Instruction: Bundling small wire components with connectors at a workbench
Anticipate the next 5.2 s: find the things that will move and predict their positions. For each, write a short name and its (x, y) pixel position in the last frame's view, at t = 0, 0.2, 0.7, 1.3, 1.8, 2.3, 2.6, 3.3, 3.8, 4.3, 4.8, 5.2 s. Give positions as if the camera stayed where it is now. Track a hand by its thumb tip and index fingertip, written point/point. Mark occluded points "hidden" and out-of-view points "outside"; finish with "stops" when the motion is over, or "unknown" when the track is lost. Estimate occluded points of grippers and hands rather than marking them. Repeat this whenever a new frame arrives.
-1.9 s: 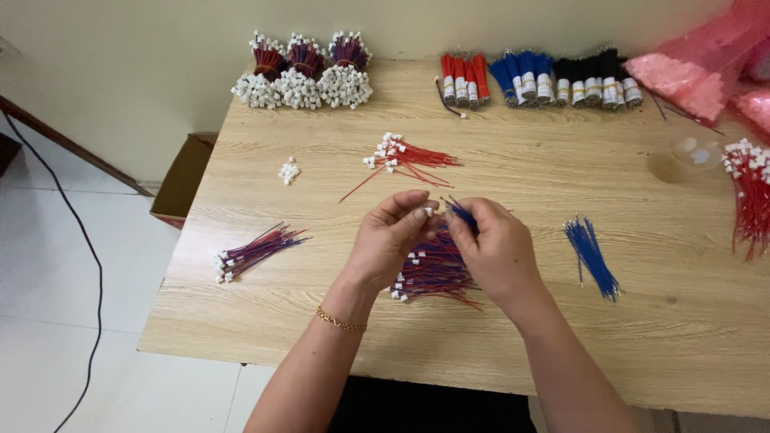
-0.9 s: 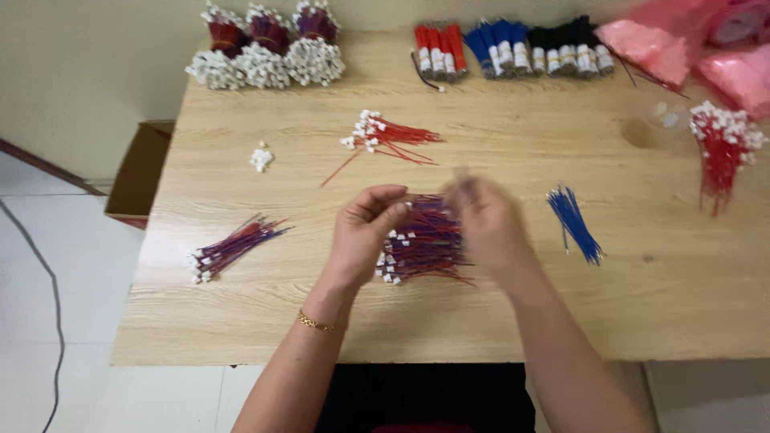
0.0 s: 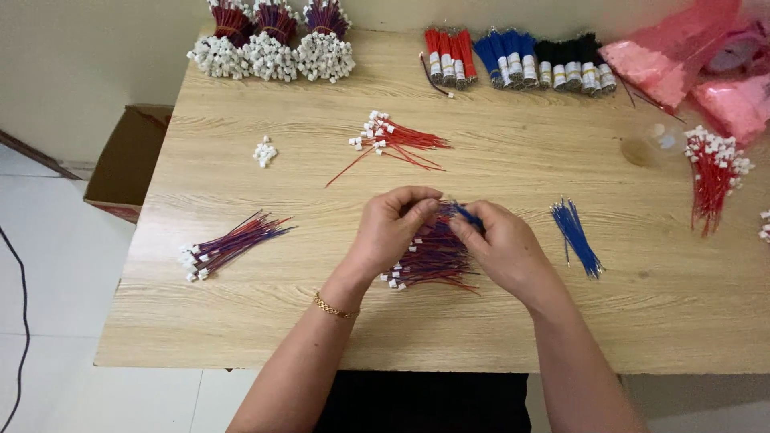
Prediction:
small bunch of blue wires: (469, 216) (462, 207) (467, 205) (443, 202) (438, 200) (435, 196) (435, 195) (434, 198) (500, 157) (454, 181) (450, 191) (452, 203)
red wire with white connector: (439, 203) (440, 204) (439, 204) (416, 202) (417, 202) (412, 202) (412, 201) (416, 203) hidden hidden hidden hidden
red wire with white connector: hidden hidden hidden hidden hidden hidden hidden hidden hidden (399, 165) (443, 174) (457, 182)
left hand: (434, 204)/(438, 197) (432, 207)/(438, 199) (431, 206)/(434, 201) (404, 203)/(410, 194) (403, 201)/(410, 194) (399, 202)/(404, 195) (399, 202)/(405, 194) (405, 203)/(409, 197) (393, 189)/(395, 179) (379, 161)/(378, 158) (414, 189)/(410, 182) (419, 203)/(418, 200)
right hand: (456, 222)/(457, 218) (467, 213)/(460, 217) (449, 208)/(447, 209) (430, 207)/(434, 209) (427, 207)/(435, 211) (427, 201)/(434, 208) (428, 200)/(432, 208) (425, 202)/(432, 207) (488, 161)/(473, 173) (453, 187)/(450, 193) (445, 195)/(442, 195) (437, 210)/(436, 202)

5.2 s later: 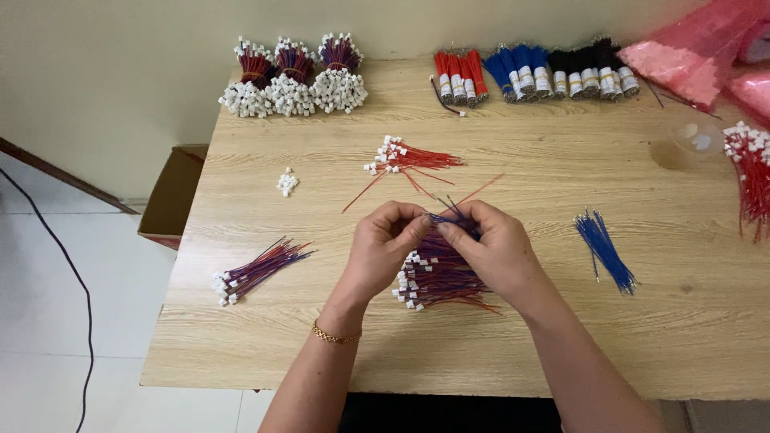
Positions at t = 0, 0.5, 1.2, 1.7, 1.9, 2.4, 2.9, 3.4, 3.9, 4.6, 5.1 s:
small bunch of blue wires: (460, 220) (460, 221) (444, 223) (442, 225) (439, 225) (513, 181) (462, 204) (451, 220) (460, 223) (459, 217) (464, 223)
red wire with white connector: (464, 198) (459, 202) (422, 227) (422, 221) (424, 222) hidden hidden hidden hidden hidden hidden
red wire with white connector: (365, 189) (365, 189) (365, 189) (365, 189) (365, 189) (378, 180) (390, 172) (419, 237) (432, 274) (439, 272) (430, 234)
left hand: (428, 222)/(428, 218) (422, 218)/(427, 219) (408, 217)/(421, 218) (413, 220)/(421, 219) (420, 224)/(427, 224) (397, 194)/(395, 190) (390, 179)/(386, 175) (418, 220)/(424, 195) (433, 226)/(441, 223) (429, 222)/(436, 218) (413, 218)/(425, 212)
right hand: (444, 228)/(443, 220) (445, 223)/(449, 219) (435, 227)/(439, 224) (433, 229)/(442, 228) (430, 231)/(438, 230) (506, 186)/(492, 194) (462, 212)/(460, 206) (453, 225)/(451, 225) (449, 228)/(446, 230) (448, 220)/(447, 219) (448, 224)/(445, 228)

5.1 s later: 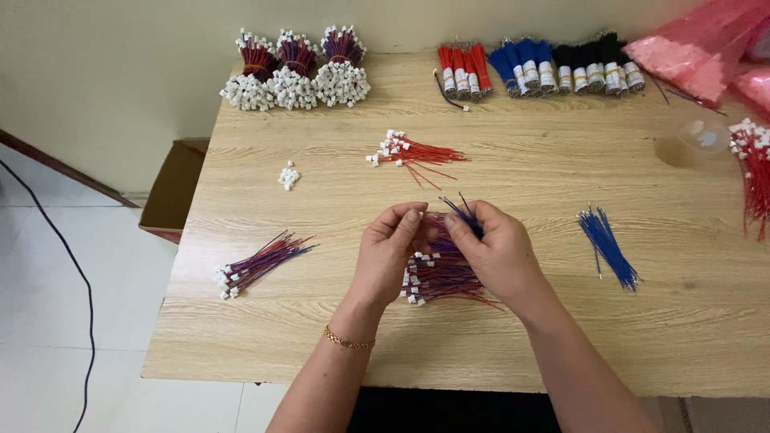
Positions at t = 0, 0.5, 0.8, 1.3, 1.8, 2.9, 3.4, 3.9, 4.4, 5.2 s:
small bunch of blue wires: (466, 218) (464, 220) (462, 221) (460, 219) (453, 219) (462, 182) (460, 184) (458, 212) (455, 217) (468, 214)
red wire with white connector: hidden hidden hidden hidden hidden (408, 150) (403, 148) (455, 208) (447, 215) (437, 215)
left hand: (414, 212)/(426, 207) (418, 215)/(430, 212) (419, 215)/(431, 212) (421, 214)/(432, 214) (425, 216)/(432, 220) (399, 137)/(398, 130) (396, 151)/(391, 143) (436, 206)/(437, 201) (435, 211)/(438, 208) (425, 216)/(429, 205)
right hand: (449, 219)/(446, 223) (445, 224)/(448, 225) (444, 224)/(448, 225) (445, 222)/(451, 224) (442, 220)/(449, 222) (461, 186)/(451, 184) (461, 192)/(458, 194) (453, 216)/(449, 211) (446, 223)/(446, 218) (452, 216)/(454, 212)

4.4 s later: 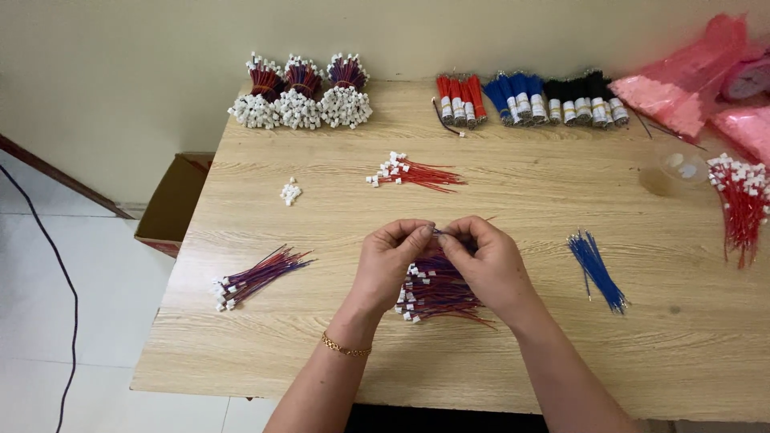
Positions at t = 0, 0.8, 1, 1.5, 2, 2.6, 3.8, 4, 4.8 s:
small bunch of blue wires: (450, 235) (462, 232) (460, 234) (460, 238) (456, 237) (480, 202) (464, 236) (463, 243) (461, 242)
red wire with white connector: hidden hidden hidden hidden hidden (405, 180) (447, 228) (438, 232) (440, 233)
left hand: (431, 228)/(434, 225) (422, 233)/(426, 223) (422, 235)/(428, 223) (425, 237)/(431, 227) (433, 242)/(438, 233) (405, 186)/(399, 178) (423, 235)/(425, 224) (423, 235)/(425, 224) (428, 239)/(431, 230)
right hand: (441, 240)/(441, 235) (448, 233)/(450, 229) (445, 239)/(450, 236) (444, 240)/(448, 241) (445, 239)/(445, 240) (470, 203)/(465, 214) (458, 234)/(456, 236) (452, 240)/(448, 242) (450, 241)/(449, 243)

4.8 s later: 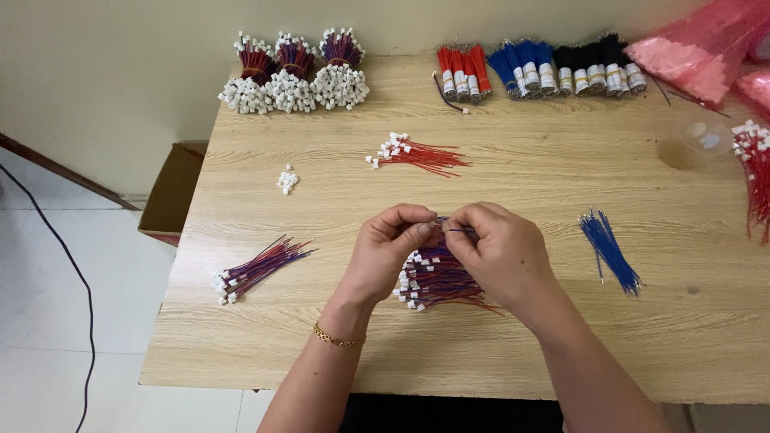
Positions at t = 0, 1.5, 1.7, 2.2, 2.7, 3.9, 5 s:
small bunch of blue wires: (463, 229) (467, 184) (456, 198) (459, 209) (455, 221) (456, 220) hidden
thick bunch of blue wires: (610, 253) (610, 253) (610, 253) (610, 253) (610, 253) (610, 253) (599, 234)
red wire with white connector: hidden (416, 152) (416, 153) (438, 207) (436, 219) (440, 220) hidden
left hand: (429, 226)/(432, 216) (412, 153)/(411, 146) (414, 152)/(412, 147) (427, 205)/(435, 195) (423, 214)/(432, 205) (431, 221)/(438, 211) (418, 228)/(422, 217)
right hand: (451, 228)/(451, 229) (467, 192)/(470, 198) (453, 196)/(453, 198) (458, 208)/(459, 209) (451, 219)/(452, 225) (452, 220)/(454, 224) (591, 246)/(615, 243)

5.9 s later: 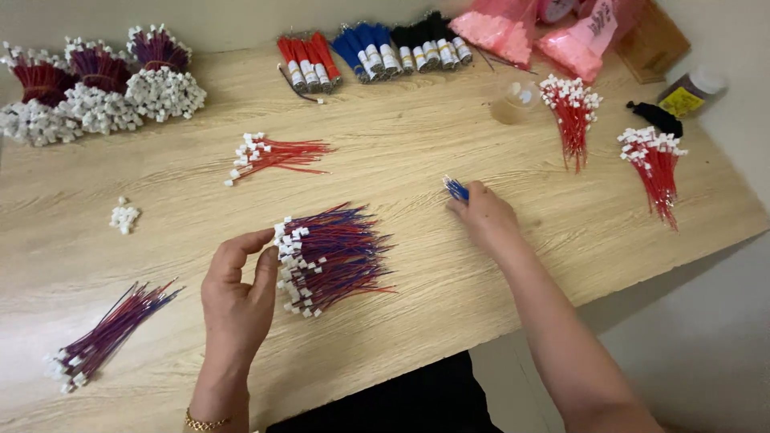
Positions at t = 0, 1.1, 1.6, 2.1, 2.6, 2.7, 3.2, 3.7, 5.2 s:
thick bunch of blue wires: (460, 192) hidden (361, 167) (289, 196) (282, 125) (276, 120) (273, 129) (273, 149) (343, 109)
red wire with white connector: hidden hidden hidden (251, 160) (284, 160) (281, 156) (279, 163) (272, 177) (318, 211)
left hand: (270, 252)/(270, 236) (377, 224)/(376, 185) (240, 182)/(223, 171) (233, 166)/(226, 152) (265, 156)/(259, 143) (267, 161)/(262, 145) (263, 174)/(260, 159) (263, 184)/(264, 170) (287, 214)/(287, 206)
right hand: (448, 201)/(466, 195) (376, 246)/(378, 242) (365, 173)/(365, 179) (302, 210)/(306, 207) (289, 137)/(298, 150) (286, 136)/(293, 150) (279, 152)/(291, 151) (282, 172)/(288, 168) (341, 122)/(336, 134)

